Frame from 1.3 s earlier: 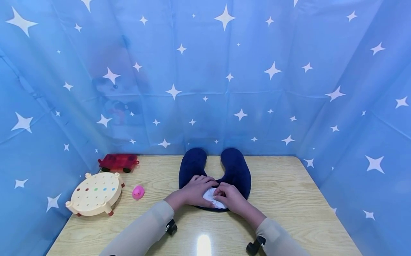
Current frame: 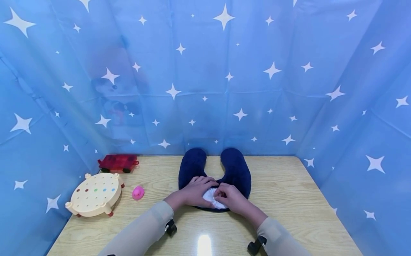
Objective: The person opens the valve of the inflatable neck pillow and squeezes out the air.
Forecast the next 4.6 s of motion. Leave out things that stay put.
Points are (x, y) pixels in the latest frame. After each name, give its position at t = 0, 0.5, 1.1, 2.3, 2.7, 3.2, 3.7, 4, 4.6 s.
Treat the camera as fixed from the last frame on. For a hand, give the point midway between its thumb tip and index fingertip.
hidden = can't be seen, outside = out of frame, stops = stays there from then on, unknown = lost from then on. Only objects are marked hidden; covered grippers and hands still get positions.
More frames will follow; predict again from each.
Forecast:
left hand: (223, 195) (223, 195) (223, 195) (223, 195) (223, 195) (222, 195) (202, 156) (203, 152) (207, 168)

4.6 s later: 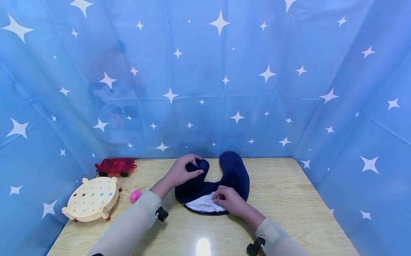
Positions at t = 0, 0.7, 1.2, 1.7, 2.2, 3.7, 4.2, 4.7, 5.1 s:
left hand: (204, 170) (204, 182) (206, 190) (208, 191) (209, 192) (211, 195) stops

